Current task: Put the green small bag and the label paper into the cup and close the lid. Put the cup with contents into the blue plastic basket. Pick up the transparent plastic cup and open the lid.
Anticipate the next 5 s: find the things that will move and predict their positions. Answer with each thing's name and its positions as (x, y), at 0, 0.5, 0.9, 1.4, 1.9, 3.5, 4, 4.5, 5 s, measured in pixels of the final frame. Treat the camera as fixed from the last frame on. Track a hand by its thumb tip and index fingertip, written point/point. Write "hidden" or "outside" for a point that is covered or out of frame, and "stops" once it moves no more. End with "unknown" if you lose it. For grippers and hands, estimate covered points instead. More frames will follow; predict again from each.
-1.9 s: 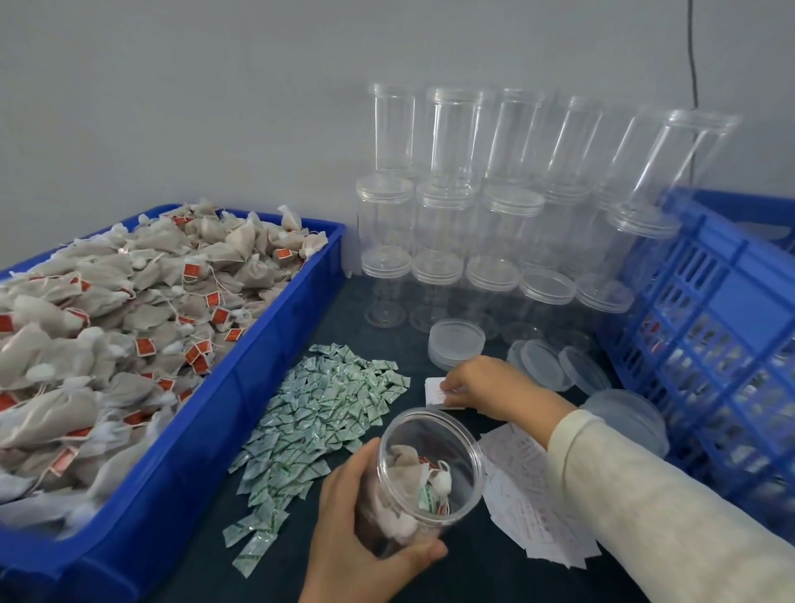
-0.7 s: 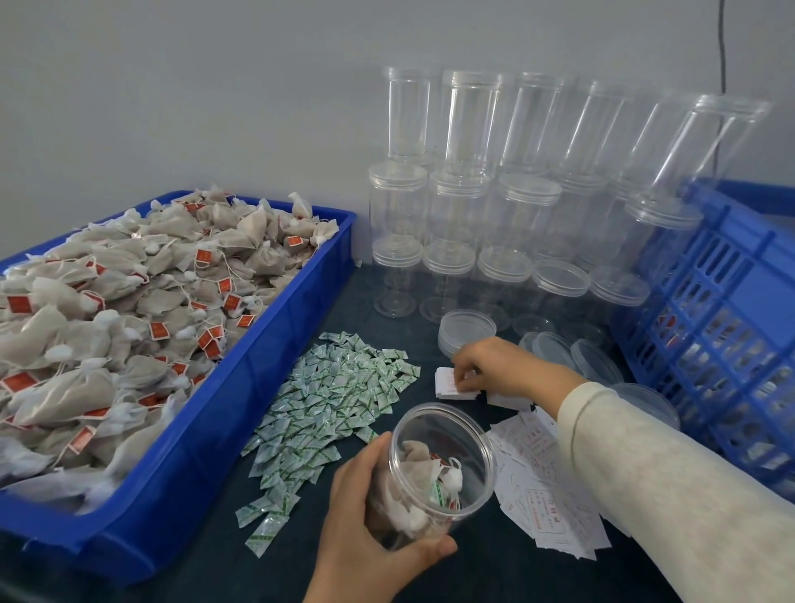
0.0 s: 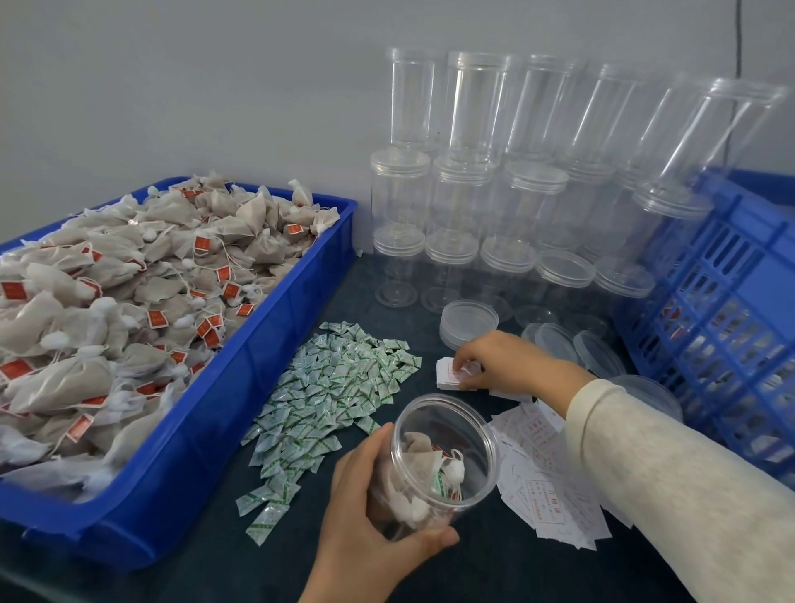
clear plastic jar with tea bags: (432, 469) (432, 469) (433, 470) (443, 455) (459, 456) outside hidden hidden hidden
small white paper label: (460, 370) (461, 370) (465, 352) (454, 416) (468, 483) hidden hidden hidden hidden
left hand: (463, 566)/(405, 429) (458, 565)/(405, 428) (459, 567)/(403, 429) (485, 551)/(411, 425) (507, 524)/(426, 403) (487, 429)/(471, 383) unknown
right hand: (458, 383)/(450, 365) (463, 367)/(457, 367) (470, 343)/(467, 340) (464, 414)/(478, 427) (469, 487)/(459, 494) outside unknown

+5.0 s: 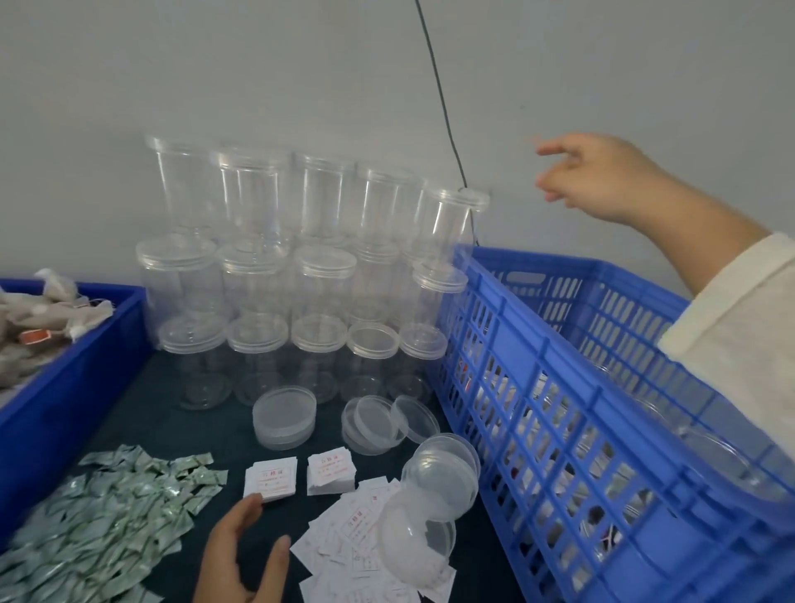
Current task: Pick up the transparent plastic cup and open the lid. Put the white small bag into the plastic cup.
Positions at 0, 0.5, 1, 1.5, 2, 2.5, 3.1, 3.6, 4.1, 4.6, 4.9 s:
clear plastic jar: (323, 293) (320, 294) (322, 291) (269, 435) (260, 498) (255, 501) outside (226, 532) (211, 557) (144, 563) (124, 572)
clear round screw lid: (325, 260) (319, 250) (322, 248) (267, 387) (290, 493) (281, 501) (242, 584) (270, 583) (290, 517) (195, 401) (179, 419)
left hand: (291, 544)/(269, 496) (247, 578)/(229, 519) (226, 588)/(218, 527) (322, 502)/(215, 396) (276, 588)/(253, 473) (265, 570)/(253, 471) outside/(268, 514) (198, 570)/(245, 524) outside/(183, 514) outside/(90, 528) outside/(77, 536)
right hand: (534, 183)/(528, 157) (292, 278)/(340, 245) (300, 261)/(345, 241) (233, 424)/(298, 364) (283, 444)/(268, 465) (288, 444)/(277, 434) (267, 599)/(232, 464) (287, 482)/(259, 564) (310, 537)/(314, 415) (209, 407)/(254, 396) (179, 442)/(234, 412)

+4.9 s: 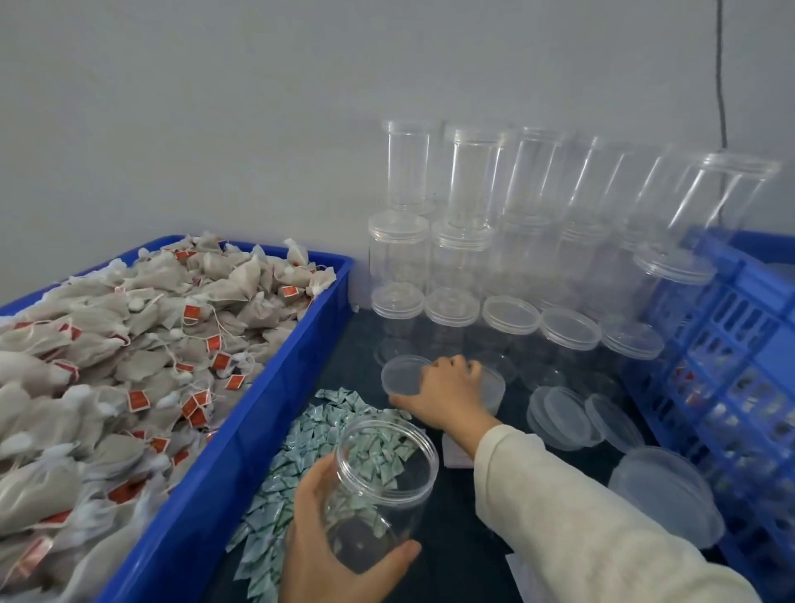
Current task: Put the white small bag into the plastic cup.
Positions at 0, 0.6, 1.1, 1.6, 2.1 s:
clear plastic jar: (376, 495) (377, 500) (243, 404) (232, 380) (233, 378)
clear round screw lid: (407, 377) (401, 386) (379, 404) hidden hidden
left hand: (428, 585)/(353, 457) (432, 592)/(353, 459) (317, 461)/(200, 358) (293, 420)/(192, 352) (297, 429)/(202, 345)
right hand: (388, 395)/(424, 377) (398, 390)/(422, 379) (325, 329)/(332, 311) (291, 306)/(305, 288) (311, 280)/(311, 280)

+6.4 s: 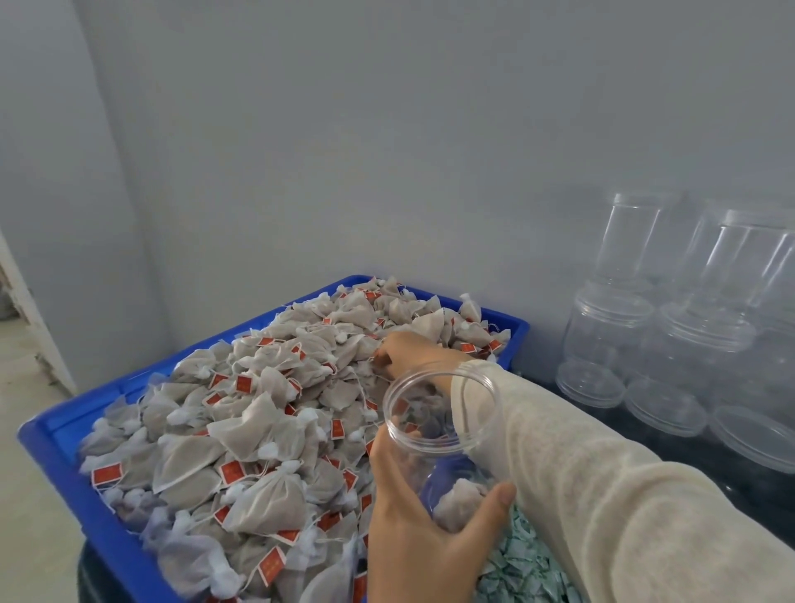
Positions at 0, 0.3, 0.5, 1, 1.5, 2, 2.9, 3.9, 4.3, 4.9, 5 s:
clear plastic jar: (447, 450) (479, 471) (481, 469) (492, 472) (485, 470) (494, 471) (508, 485) (472, 463) (480, 460) (492, 469) (491, 467)
white tea bag with red tag: (460, 504) (478, 521) (480, 523) (490, 529) (487, 529) (488, 528) (492, 543) (472, 523) (475, 520) (485, 529) (484, 531)
white tea bag with red tag: (361, 349) (381, 368) (415, 389) (607, 344) hidden hidden outside (559, 553) (504, 488) outside hidden
left hand: (531, 526)/(420, 409) (558, 529)/(473, 421) (563, 535)/(463, 421) (560, 548)/(446, 416) (563, 537)/(445, 426) (557, 548)/(433, 415) (562, 556)/(451, 424) (546, 524)/(443, 419) (553, 545)/(445, 418) stops

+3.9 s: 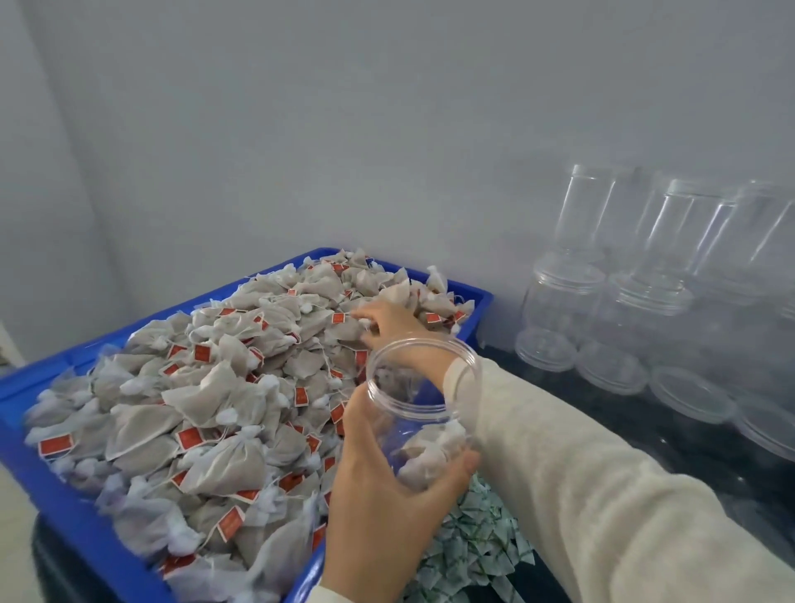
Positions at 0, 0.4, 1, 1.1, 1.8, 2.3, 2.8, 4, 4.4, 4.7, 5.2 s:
clear plastic jar: (422, 416) (431, 414) (441, 421) (440, 420) (440, 425) (440, 432) (454, 431) (445, 425) (433, 421) (425, 417) (436, 418)
white tea bag with red tag: (420, 470) (423, 468) (432, 475) (431, 477) (429, 476) hidden hidden (434, 479) (424, 475) (418, 472) (425, 472)
white tea bag with red tag: (434, 440) (410, 404) (452, 503) (468, 531) (537, 557) hidden hidden (489, 459) (452, 414) (436, 403) (444, 428)
white tea bag with red tag: hidden hidden (443, 296) (445, 280) (438, 386) (446, 442) (447, 460) (454, 438) (444, 432) (437, 427) (449, 433)
left hand: (488, 469)/(395, 376) (494, 486)/(399, 376) (497, 486)/(398, 378) (498, 485)/(398, 375) (494, 477)/(390, 375) (492, 483)/(398, 380) (499, 492)/(398, 377) (498, 491)/(407, 373) (486, 498)/(405, 377) (488, 487)/(414, 383) (493, 482)/(408, 374)
right hand: (363, 335)/(351, 309) (373, 339)/(365, 323) (434, 274)/(428, 272) (434, 261)/(435, 258) (429, 374)/(431, 374) (435, 404)/(468, 440) (426, 438)/(448, 458) (415, 360)/(415, 363) unknown

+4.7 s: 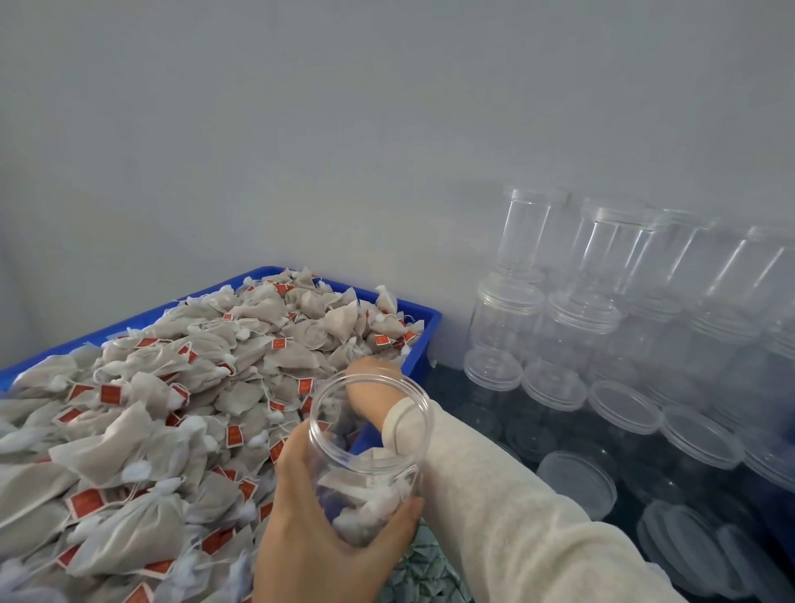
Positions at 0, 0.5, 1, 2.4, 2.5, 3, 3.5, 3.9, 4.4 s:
clear plastic jar: (368, 458) (379, 460) (382, 462) (380, 472) (381, 469) (384, 471) (386, 470) (371, 455) (369, 453)
white tea bag with red tag: (380, 469) (392, 476) (394, 491) hidden hidden hidden hidden hidden hidden
white tea bag with red tag: hidden (347, 356) (369, 319) (366, 462) (368, 465) (374, 477) (366, 495) (351, 478) (341, 465)
left hand: (436, 530)/(355, 421) (440, 527)/(347, 412) (439, 527)/(329, 410) (429, 512)/(346, 432) (432, 518)/(339, 420) (438, 531)/(340, 418) (441, 536)/(337, 420) (432, 523)/(318, 411) (432, 525)/(330, 415)

